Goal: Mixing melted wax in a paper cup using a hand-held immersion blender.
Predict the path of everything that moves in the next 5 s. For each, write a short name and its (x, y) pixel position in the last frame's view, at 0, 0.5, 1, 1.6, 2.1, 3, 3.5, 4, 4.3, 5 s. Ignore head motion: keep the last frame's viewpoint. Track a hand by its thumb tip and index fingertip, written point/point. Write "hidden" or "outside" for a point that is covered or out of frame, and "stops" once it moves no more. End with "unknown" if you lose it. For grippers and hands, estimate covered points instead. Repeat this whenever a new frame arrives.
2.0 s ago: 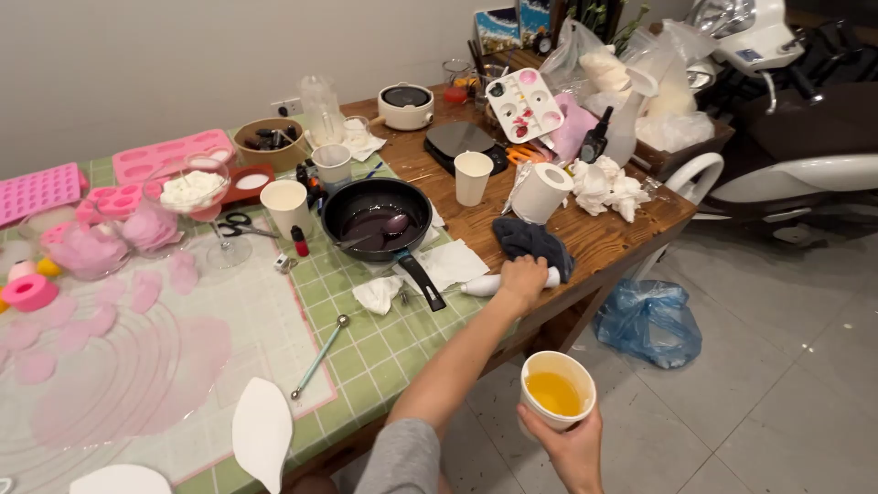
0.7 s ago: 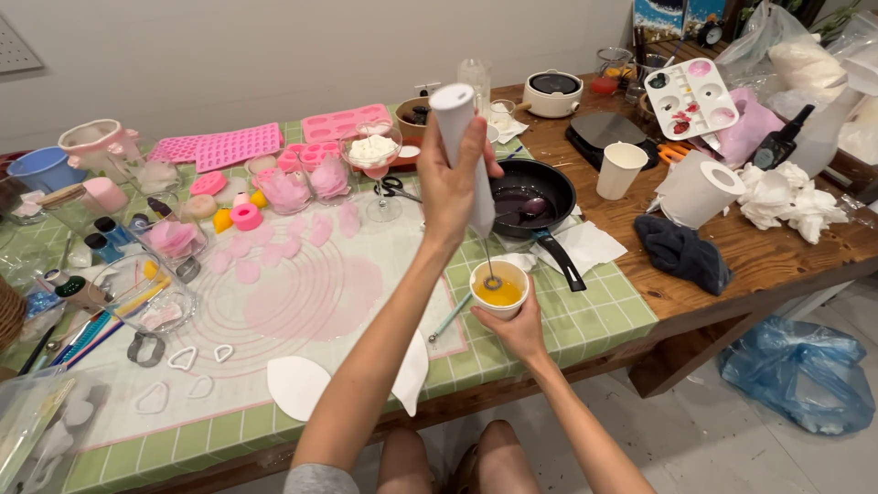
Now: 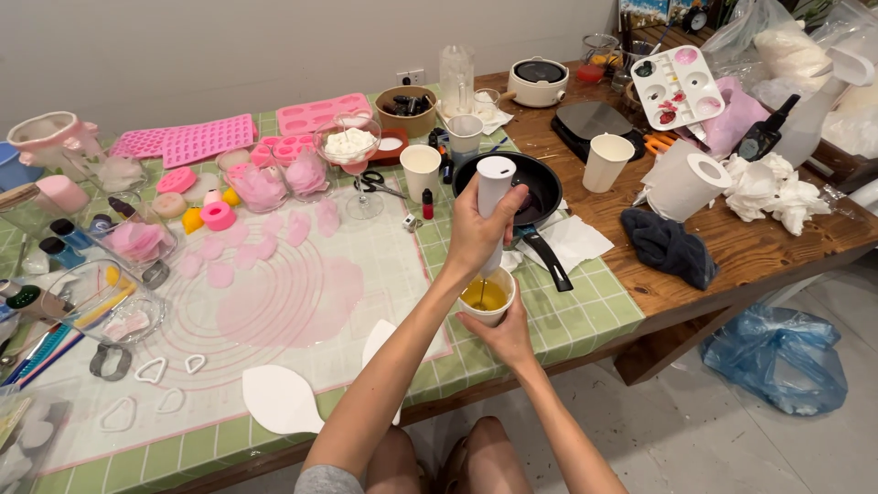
left hand: (521, 191)/(513, 188) (516, 191)/(510, 191) (522, 196)/(514, 196) (524, 203)/(513, 196) (529, 210)/(511, 200) (516, 201)/(502, 197) (529, 200)/(513, 188) (539, 201)/(524, 190) (542, 199)/(528, 187) (534, 205)/(523, 197)

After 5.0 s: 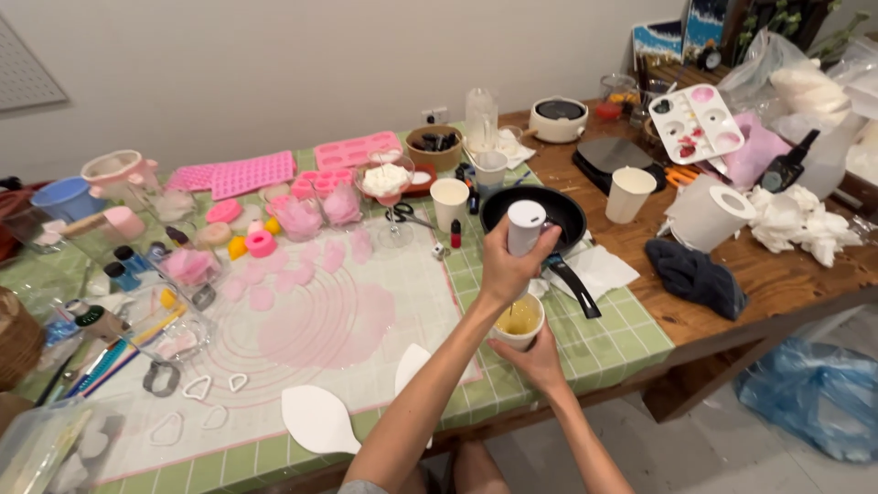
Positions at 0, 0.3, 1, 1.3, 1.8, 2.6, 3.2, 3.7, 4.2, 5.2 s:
right hand: (493, 344)/(512, 307) (493, 344)/(510, 308) (491, 344)/(510, 307) (492, 344)/(510, 308) (491, 344)/(509, 308) (491, 345)/(509, 307) (489, 343)/(507, 306) (491, 344)/(509, 307) (490, 343)/(507, 309) (504, 336)/(530, 289)

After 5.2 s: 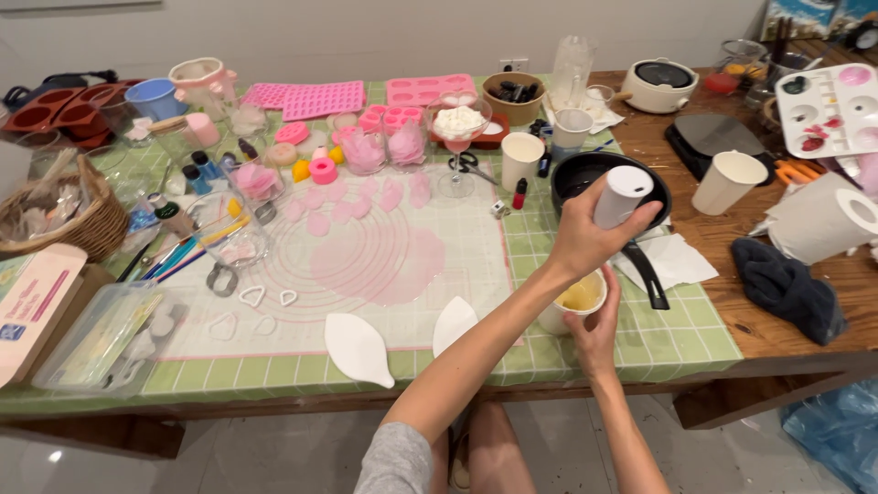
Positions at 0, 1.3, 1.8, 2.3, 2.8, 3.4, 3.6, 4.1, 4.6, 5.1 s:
white hand-held electric mixer: (612, 213) (616, 233) (626, 231) (628, 230) (630, 225) (647, 230) stops
metal spoon: hidden hidden (579, 209) (573, 201) (573, 197) (574, 201) (569, 198) (480, 207) (384, 266) (367, 275)
left hand: (654, 211)/(642, 187) (594, 162)/(594, 153) (574, 207)/(561, 205) (551, 190)/(554, 191) (537, 186)/(539, 187) (527, 196)/(532, 195) (517, 193)/(522, 194) (424, 206)/(427, 205) (328, 272)/(331, 269) (320, 275)/(325, 273)
right hand: (565, 307)/(602, 264) (590, 253)/(600, 227) (596, 251)/(607, 225) (601, 251)/(612, 222) (602, 249)/(615, 218) (614, 249)/(627, 221) stops

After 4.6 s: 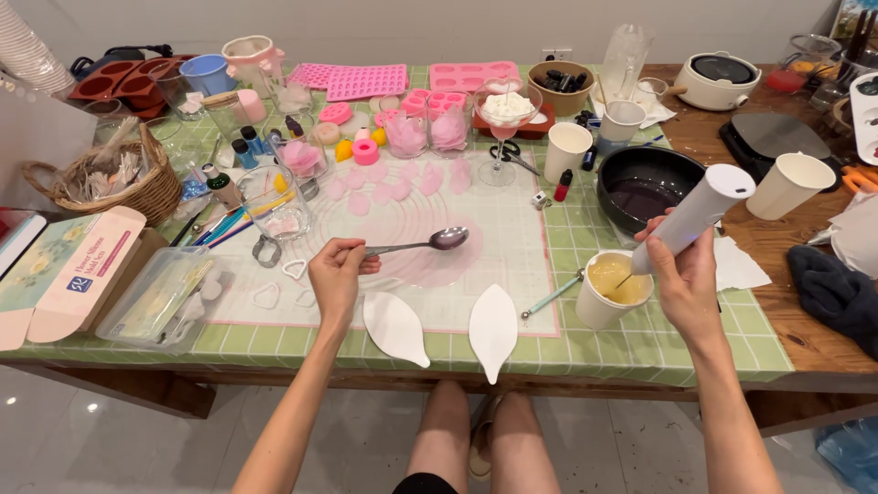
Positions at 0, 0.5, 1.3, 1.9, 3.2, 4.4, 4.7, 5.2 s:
metal spoon: (414, 244) (397, 252) (413, 249) (418, 255) (397, 237) (403, 235) (402, 234) (408, 228)
left hand: (360, 246)/(363, 243) (353, 248)/(358, 246) (377, 259)/(382, 251) (368, 256)/(370, 253) (350, 236)/(353, 232) (351, 233)/(356, 231) (349, 233)/(354, 231) (361, 228)/(366, 226)

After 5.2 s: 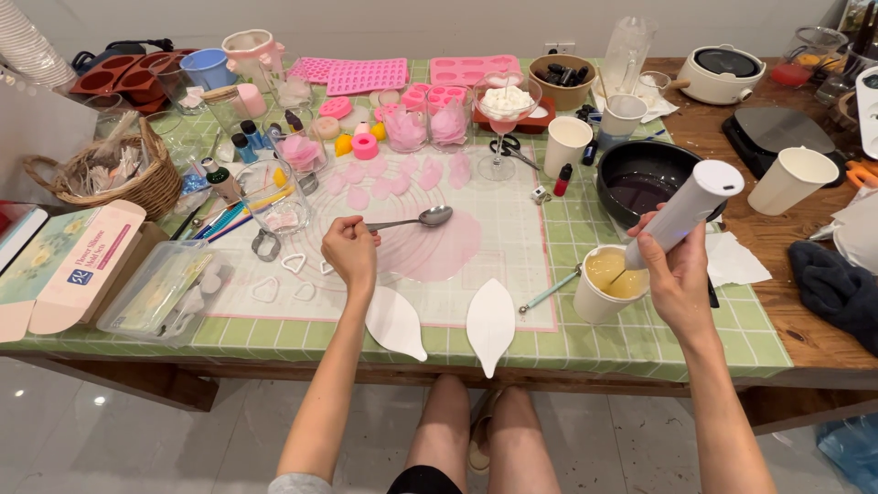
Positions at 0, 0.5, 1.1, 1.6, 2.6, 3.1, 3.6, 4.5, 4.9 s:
metal spoon: (406, 222) (423, 249) (407, 219) (417, 248) (402, 220) (412, 225) (411, 217) (603, 151) (622, 178)
left hand: (359, 222)/(363, 220) (369, 238)/(375, 238) (358, 221)/(362, 219) (363, 240)/(367, 239) (367, 232)/(380, 222) (388, 241)/(400, 230) (371, 218)/(379, 209) (548, 129)/(548, 130) (602, 166)/(597, 168)

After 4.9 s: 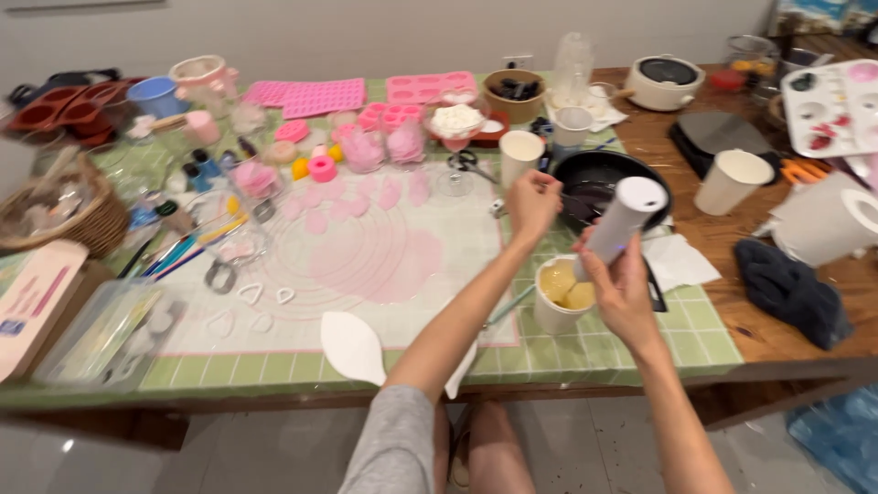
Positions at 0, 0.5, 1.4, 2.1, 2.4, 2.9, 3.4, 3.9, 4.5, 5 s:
white hand-held electric mixer: (615, 229) (611, 230) (630, 231) (629, 231) (637, 235) stops
metal spoon: (576, 195) (569, 221) (591, 221) stops
left hand: (558, 183)/(554, 185) (562, 213)/(559, 213) (268, 305)/(269, 303) (277, 307)/(278, 304) (278, 307)/(279, 306) (292, 312)/(285, 311) (594, 338)/(540, 279) (590, 340)/(548, 286) stops
right hand: (585, 254)/(597, 224) (579, 252)/(594, 223) (593, 245)/(615, 224) (589, 232)/(598, 237) (597, 230)/(606, 243) (603, 231)/(614, 236) (602, 232)/(613, 238) stops

